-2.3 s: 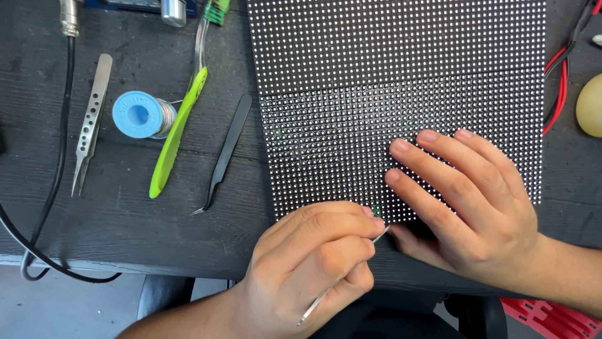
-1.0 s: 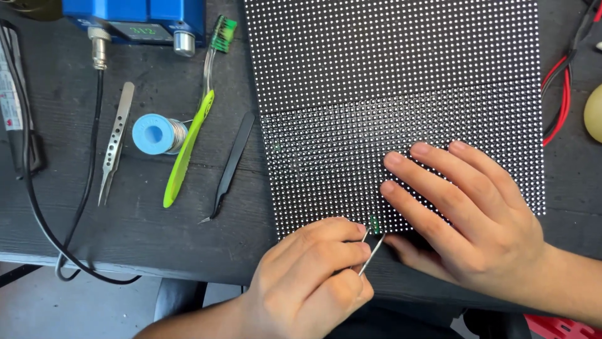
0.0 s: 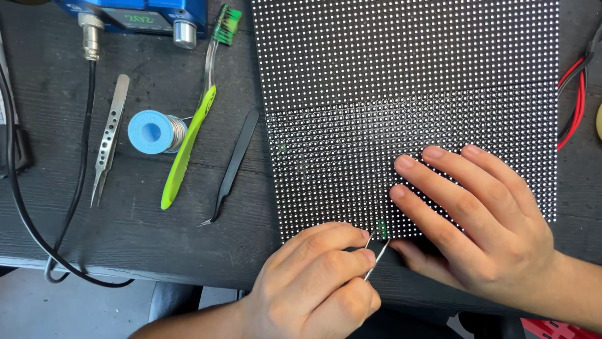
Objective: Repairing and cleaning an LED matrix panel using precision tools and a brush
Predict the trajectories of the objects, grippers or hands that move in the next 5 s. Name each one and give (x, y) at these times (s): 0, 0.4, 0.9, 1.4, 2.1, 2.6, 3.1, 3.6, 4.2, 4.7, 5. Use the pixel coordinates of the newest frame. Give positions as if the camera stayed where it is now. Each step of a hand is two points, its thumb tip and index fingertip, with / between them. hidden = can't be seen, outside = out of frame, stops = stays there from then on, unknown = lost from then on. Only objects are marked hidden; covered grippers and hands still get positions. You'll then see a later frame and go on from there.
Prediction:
left hand: (375, 268)/(357, 286) (379, 273)/(361, 286) (375, 273)/(359, 287) (370, 274)/(358, 291) (365, 273)/(361, 291) (362, 273)/(358, 296) stops

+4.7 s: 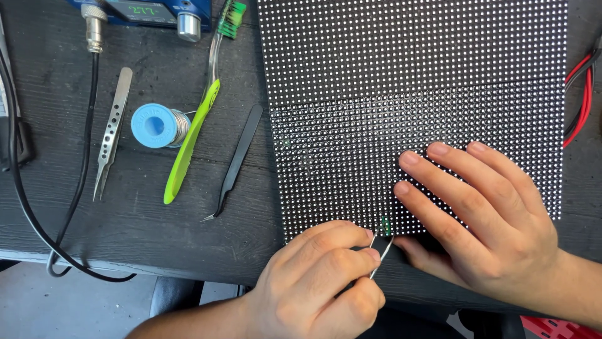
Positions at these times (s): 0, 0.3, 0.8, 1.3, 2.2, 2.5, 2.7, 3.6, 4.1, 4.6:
silver curved-tip tweezers: (373, 273) (373, 273) (373, 275) (371, 274) (376, 273) (338, 282) (319, 265) (355, 238) stops
left hand: (370, 268)/(363, 290) (369, 268)/(362, 290) (369, 268)/(364, 291) (366, 269)/(364, 291) (370, 272)/(365, 289) (366, 261)/(363, 258) (356, 249)/(340, 235) (363, 234)/(380, 228) stops

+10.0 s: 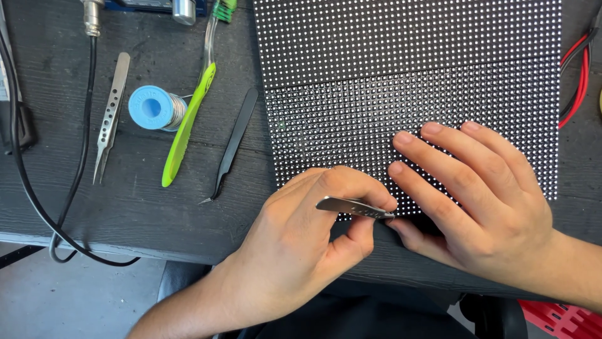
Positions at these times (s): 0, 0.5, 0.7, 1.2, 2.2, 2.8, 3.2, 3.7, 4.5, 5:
silver curved-tip tweezers: (355, 208) (354, 209) (355, 210) (355, 214) (354, 217) (342, 239) (344, 248) (344, 248) (343, 249) (323, 240)
left hand: (361, 213)/(379, 200) (361, 213)/(382, 202) (361, 210)/(382, 199) (361, 211)/(381, 203) (358, 213)/(379, 203) (357, 219)/(367, 220) (358, 219)/(366, 224) (354, 220)/(369, 217) (354, 222)/(368, 220) (350, 222)/(357, 209)

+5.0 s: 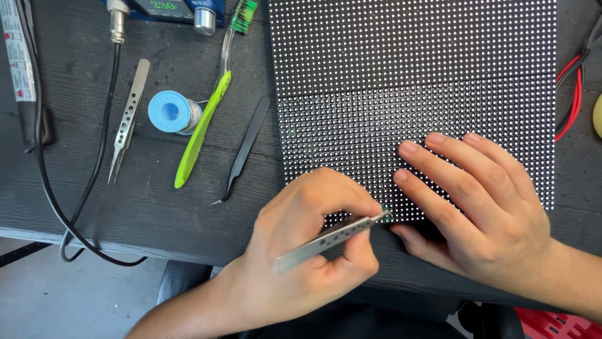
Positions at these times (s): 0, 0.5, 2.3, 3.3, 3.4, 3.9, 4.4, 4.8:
silver curved-tip tweezers: (331, 238) (388, 297) (200, 215) stops
green toothbrush: (215, 96) (215, 96) (225, 125) (286, 127) (316, 135) (373, 159) (355, 170) (351, 166)
left hand: (359, 219)/(367, 205) (414, 283)/(419, 279) (202, 181)/(187, 164) (275, 199)/(280, 85) (283, 196)/(325, 120) (421, 190)/(320, 168) (385, 210)/(322, 150) (379, 197)/(312, 142)
right hand: (396, 229)/(403, 173) (418, 264)/(416, 195) outside unknown

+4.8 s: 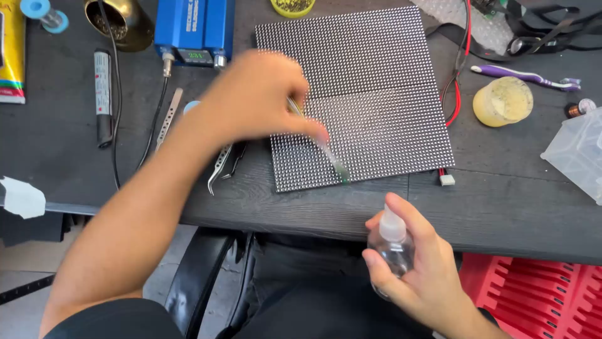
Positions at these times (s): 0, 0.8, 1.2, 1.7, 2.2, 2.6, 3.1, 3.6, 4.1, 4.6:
green toothbrush: (310, 132) (293, 105) (290, 110) (304, 134) (307, 125) (311, 131) (312, 129) (313, 126) (306, 125) (310, 133)
clear spray bottle: (390, 250) (363, 231) (364, 234) (526, 189) (534, 166) stops
left hand: (325, 141)/(285, 114) (313, 96)/(259, 94) (307, 87)/(261, 99) (318, 101)/(277, 108) (319, 93)/(286, 100) (314, 89)/(291, 99) (310, 83)/(288, 93) (308, 85)/(288, 95) (299, 85)/(283, 95) (306, 92)/(290, 100)
right hand: (370, 256)/(393, 200) (343, 241)/(345, 178) (340, 233)/(340, 181) (511, 167)/(571, 153) (471, 255)/(544, 233) (337, 224)/(352, 185) (336, 216)/(351, 187) stops

